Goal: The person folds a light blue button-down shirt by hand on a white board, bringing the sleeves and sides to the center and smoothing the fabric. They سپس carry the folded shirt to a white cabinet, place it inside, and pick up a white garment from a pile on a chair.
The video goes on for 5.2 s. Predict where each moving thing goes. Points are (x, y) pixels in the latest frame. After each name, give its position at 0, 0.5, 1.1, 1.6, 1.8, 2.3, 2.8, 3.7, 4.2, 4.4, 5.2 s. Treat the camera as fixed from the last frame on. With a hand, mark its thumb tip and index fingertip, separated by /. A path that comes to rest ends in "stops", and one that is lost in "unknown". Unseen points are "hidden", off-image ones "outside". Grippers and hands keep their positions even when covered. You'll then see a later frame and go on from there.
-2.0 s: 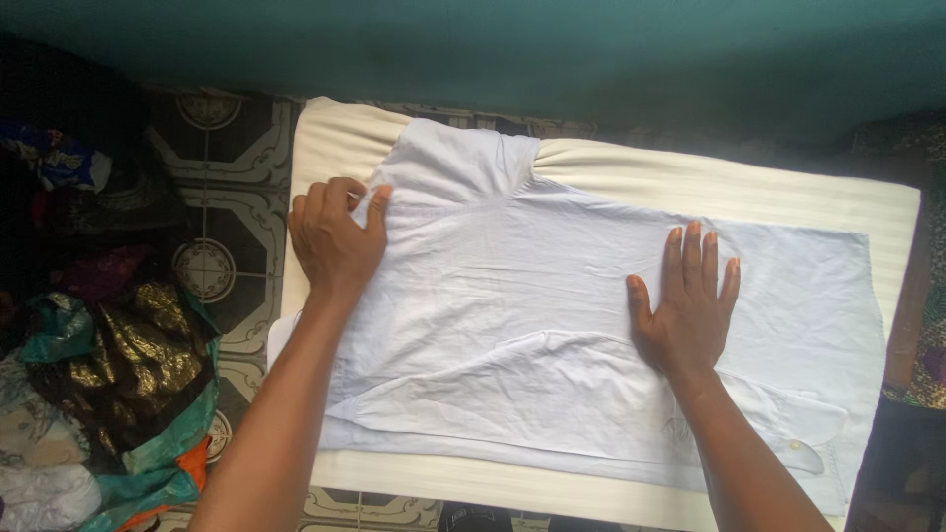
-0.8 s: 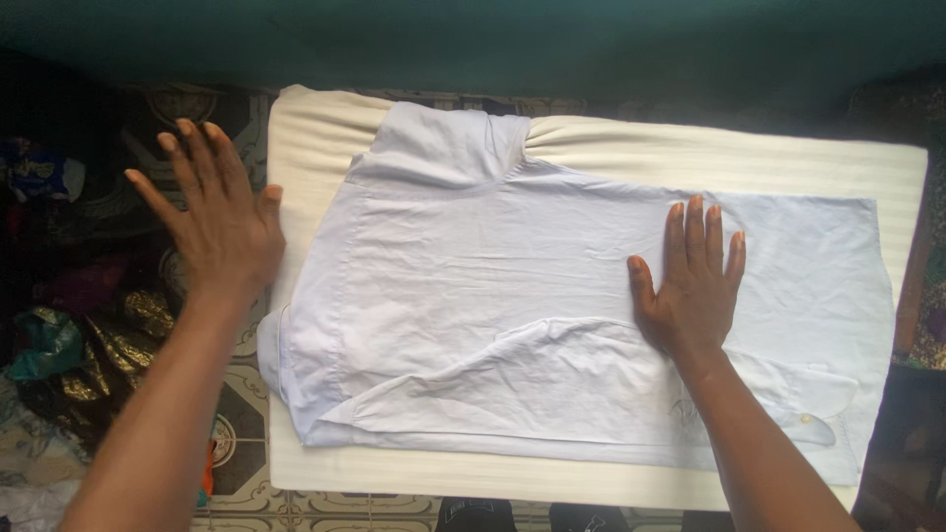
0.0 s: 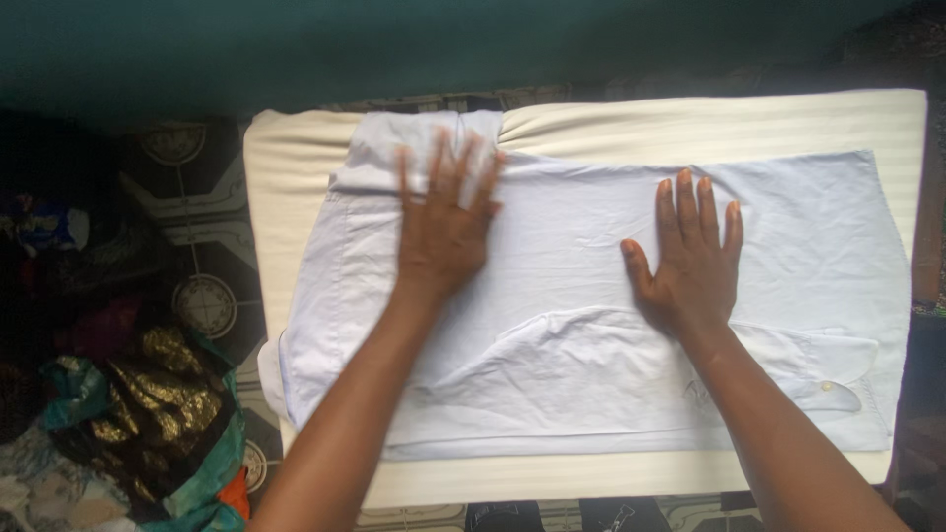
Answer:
light blue button-down shirt: (576, 303) (576, 303) (576, 303) (576, 303) (576, 303) (576, 303) (576, 303) (576, 303) (576, 303) (575, 301) (558, 327)
left hand: (502, 208)/(491, 154) (559, 218)/(536, 151) (558, 213)/(537, 150) (558, 216)/(539, 151) (556, 216)/(536, 152) (559, 211)/(539, 148) (551, 210)/(532, 147) (535, 240)/(531, 177) (309, 202)/(282, 156) (353, 138)/(330, 148) (352, 345)/(349, 351)
right hand: (626, 244)/(665, 183) (624, 239)/(664, 180) (836, 155)/(906, 102) (632, 246)/(670, 172) (860, 200)/outside (763, 250)/(824, 188) (686, 246)/(728, 176) (548, 238)/(559, 173) (552, 235)/(560, 174) (647, 198)/(651, 157) (849, 344)/(833, 337)

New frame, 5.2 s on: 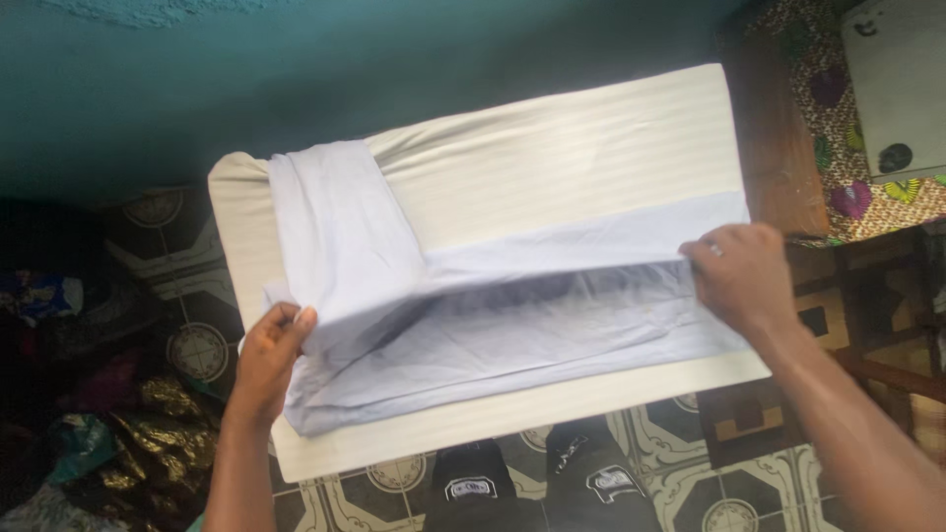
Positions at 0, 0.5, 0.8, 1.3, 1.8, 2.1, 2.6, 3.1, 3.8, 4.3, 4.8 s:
light blue button-down shirt: (495, 296) (492, 306) (484, 312) (513, 316) (504, 331) (509, 312) (498, 317) (495, 318) (510, 323) stops
left hand: (311, 317)/(311, 326) (326, 228)/(287, 235) (305, 232)/(315, 221) (403, 420)/(397, 383) (339, 384)/(298, 357) (441, 433)/(430, 396) (442, 446)/(402, 400) (368, 410)/(356, 415) (344, 377)/(337, 381) (372, 391)/(365, 397) (355, 401)/(358, 406)
right hand: (698, 259)/(686, 255) (646, 312)/(637, 284) (583, 333)/(580, 310) (419, 301)/(441, 276) (417, 419)/(421, 396) (486, 485)/(477, 458) (658, 325)/(653, 318) (707, 277)/(722, 284) (707, 285)/(724, 274) (711, 274)/(717, 287) (720, 285)/(733, 284)

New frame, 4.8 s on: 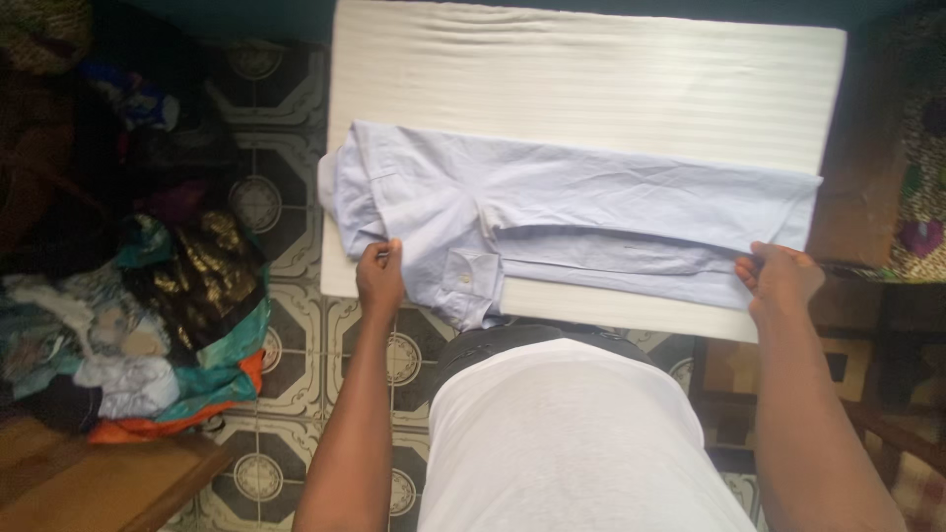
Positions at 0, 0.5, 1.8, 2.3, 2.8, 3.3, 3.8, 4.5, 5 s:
light blue button-down shirt: (554, 219) (561, 199) (622, 197) (622, 197) (622, 197) (622, 197) (622, 197) (597, 219) (564, 237)
left hand: (396, 245)/(395, 255) (448, 193)/(429, 174) (534, 178)/(493, 124) (595, 177)/(588, 133) (613, 182)/(593, 131) stops
right hand: (759, 249)/(771, 252) (634, 189)/(661, 172) (652, 207)/(686, 160) (595, 180)/(630, 133) (773, 153)/(841, 125) (724, 164)/(782, 129) (627, 176)/(658, 126) (785, 192)/(797, 183) (808, 189)/(868, 178)

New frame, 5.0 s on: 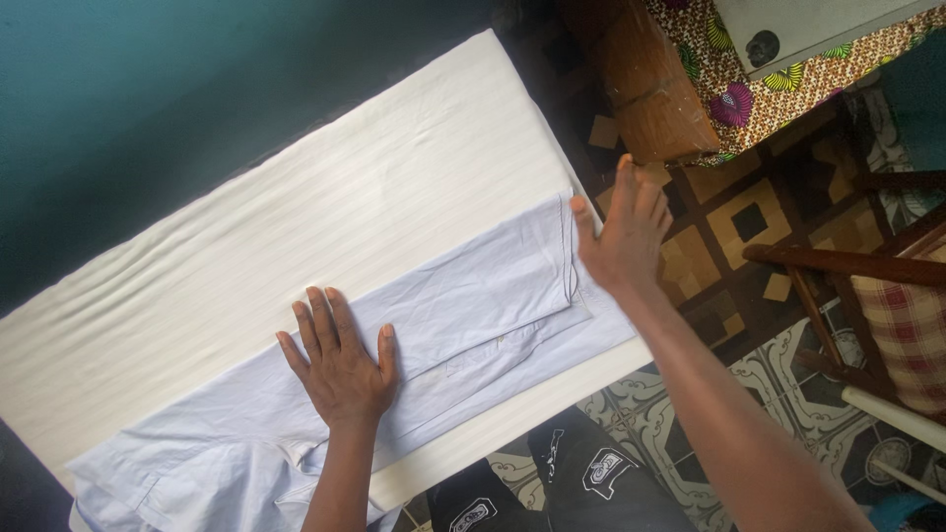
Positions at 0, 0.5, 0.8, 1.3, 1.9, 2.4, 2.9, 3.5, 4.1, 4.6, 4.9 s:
left hand: (386, 328)/(328, 291) (387, 328)/(329, 291) (384, 328)/(326, 291) (386, 327)/(328, 290) (365, 347)/(316, 308) (143, 419)/(91, 388) (212, 406)/(137, 365) (154, 435)/(87, 408) (159, 434)/(83, 410) (166, 425)/(82, 407) (312, 375)/(255, 330)
right hand: (573, 204)/(619, 157) (459, 319)/(466, 243) (489, 258)/(543, 194) (507, 239)/(543, 172) (367, 342)/(386, 269) (364, 343)/(390, 265) (361, 338)/(386, 264) (351, 344)/(380, 263) (226, 435)/(206, 361) (359, 330)/(383, 255) (303, 373)/(286, 311)

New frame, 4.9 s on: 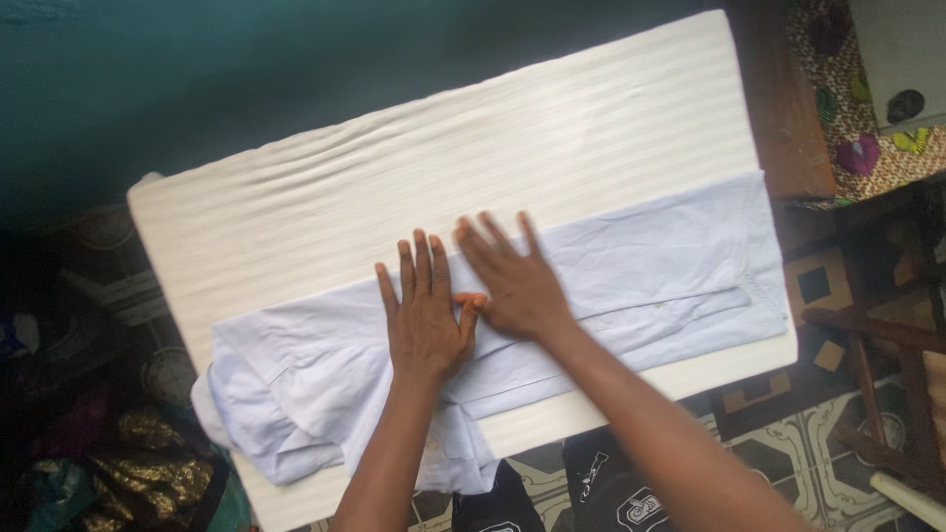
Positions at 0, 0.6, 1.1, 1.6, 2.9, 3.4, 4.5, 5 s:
left hand: (483, 293)/(435, 237) (492, 292)/(430, 240) (493, 292)/(432, 238) (490, 290)/(430, 239) (489, 290)/(429, 239) (475, 287)/(432, 237) (526, 275)/(497, 213) (300, 277)/(259, 231)
right hand: (454, 297)/(458, 230) (506, 265)/(532, 191) (684, 194)/(731, 132) (485, 236)/(502, 156) (704, 210)/(772, 156) (552, 298)/(561, 223) (504, 292)/(500, 234) (490, 311)/(501, 235)

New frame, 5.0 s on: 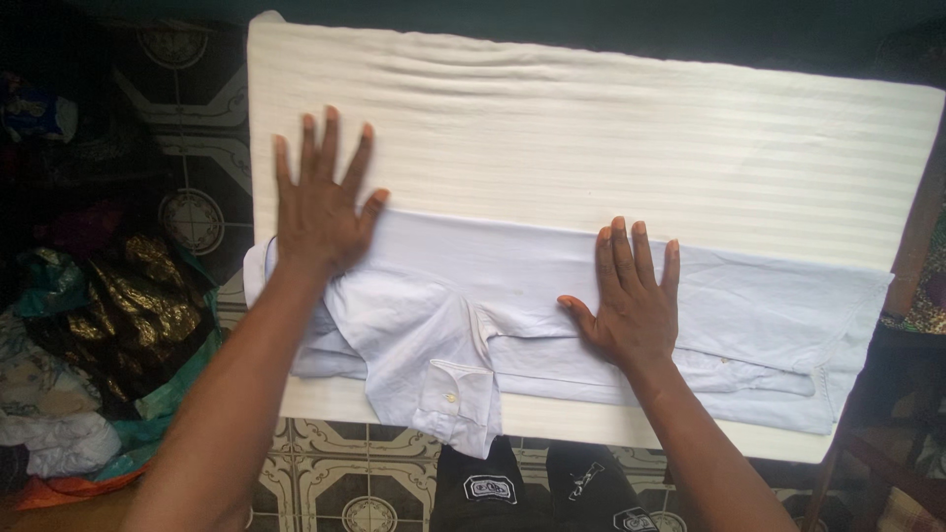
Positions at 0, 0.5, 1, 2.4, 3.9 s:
left hand: (389, 191)/(364, 126) (471, 226)/(420, 139) (422, 200)/(392, 135) (224, 89)/(157, 52) (448, 271)/(429, 209)
right hand: (560, 300)/(603, 230) (558, 303)/(603, 231) (556, 305)/(604, 234) (560, 302)/(605, 234) (775, 270)/(867, 249)

